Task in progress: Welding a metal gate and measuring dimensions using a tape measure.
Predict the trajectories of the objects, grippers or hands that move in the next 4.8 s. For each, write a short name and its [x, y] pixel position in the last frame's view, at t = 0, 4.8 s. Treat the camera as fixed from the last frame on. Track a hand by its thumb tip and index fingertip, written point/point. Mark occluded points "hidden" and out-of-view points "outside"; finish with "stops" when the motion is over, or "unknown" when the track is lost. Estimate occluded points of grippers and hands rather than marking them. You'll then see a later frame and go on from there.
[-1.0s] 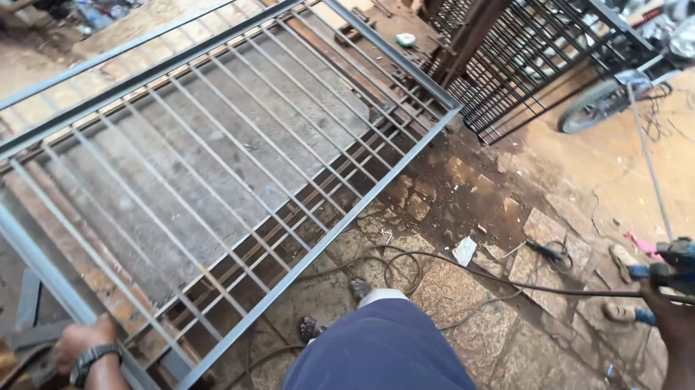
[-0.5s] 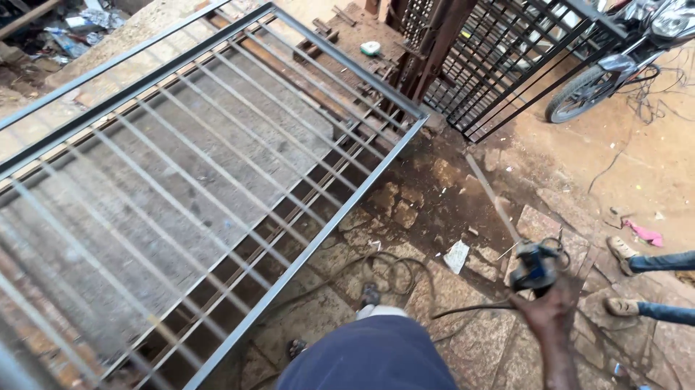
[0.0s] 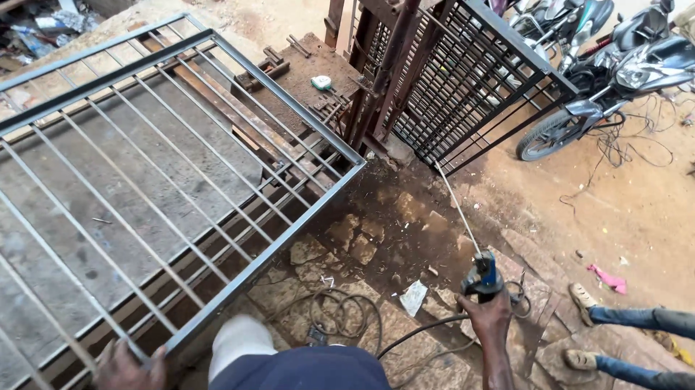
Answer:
welding electrode holder with cable: [483, 277] [277, 43]
left hand: [172, 348]/[134, 339] outside
right hand: [459, 298]/[488, 280] [424, 75]/[419, 77]

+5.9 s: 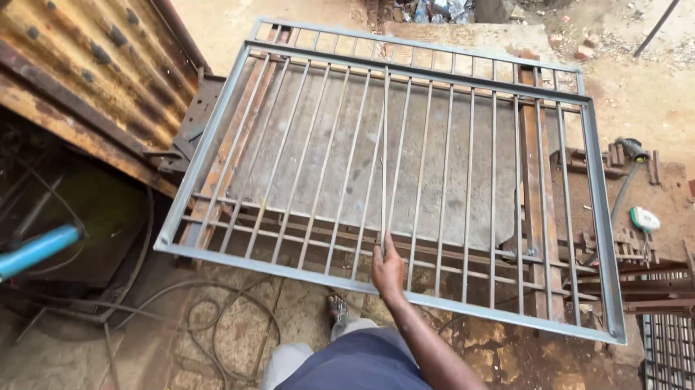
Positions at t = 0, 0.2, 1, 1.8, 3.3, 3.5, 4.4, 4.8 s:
long thin steel rod: [384, 163] [379, 163] [363, 161] [362, 152] stops
right hand: [377, 244]/[390, 228] [367, 244]/[381, 228] [344, 234]/[362, 222] [344, 235]/[355, 227] [355, 180]/[360, 187] [354, 181]/[360, 186] [350, 186]/[363, 177] [351, 186]/[361, 178]

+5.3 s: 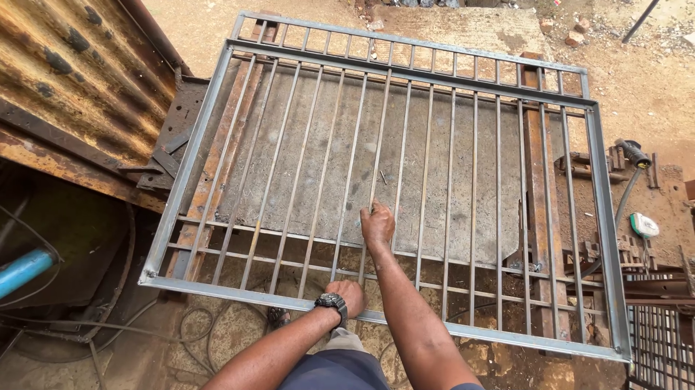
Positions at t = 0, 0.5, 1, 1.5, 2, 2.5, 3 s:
long thin steel rod: [376, 175] [375, 174] [375, 177] [376, 177] [377, 181] [392, 174] [366, 194]
right hand: [364, 209]/[373, 201] [363, 211]/[375, 198] [362, 212]/[375, 197] [362, 214]/[374, 201] [359, 222]/[374, 214] [385, 290]/[404, 269] [396, 324]/[406, 307]

